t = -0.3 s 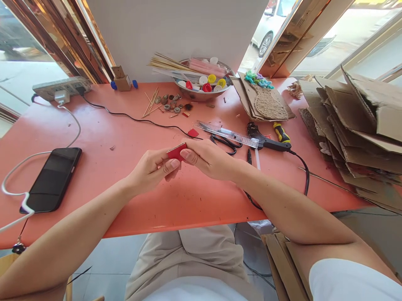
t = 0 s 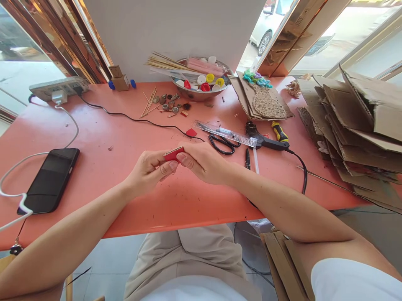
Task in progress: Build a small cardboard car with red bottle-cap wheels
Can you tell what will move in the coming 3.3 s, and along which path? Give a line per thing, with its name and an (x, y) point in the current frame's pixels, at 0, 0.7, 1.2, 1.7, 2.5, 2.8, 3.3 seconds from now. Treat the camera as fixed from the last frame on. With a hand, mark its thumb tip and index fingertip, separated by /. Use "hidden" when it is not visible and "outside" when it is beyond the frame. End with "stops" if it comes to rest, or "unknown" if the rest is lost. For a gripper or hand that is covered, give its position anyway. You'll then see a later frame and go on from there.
brown cardboard strip with red back: (174, 155) (174, 155) (178, 150) (176, 145) (177, 151) stops
left hand: (185, 160)/(172, 174) (182, 154)/(169, 171) (180, 150)/(176, 147) (174, 148)/(169, 131) (170, 155)/(166, 146) stops
right hand: (176, 155)/(178, 166) (174, 156)/(180, 169) (176, 149)/(175, 151) (174, 150)/(175, 147) (182, 156)/(183, 148) stops

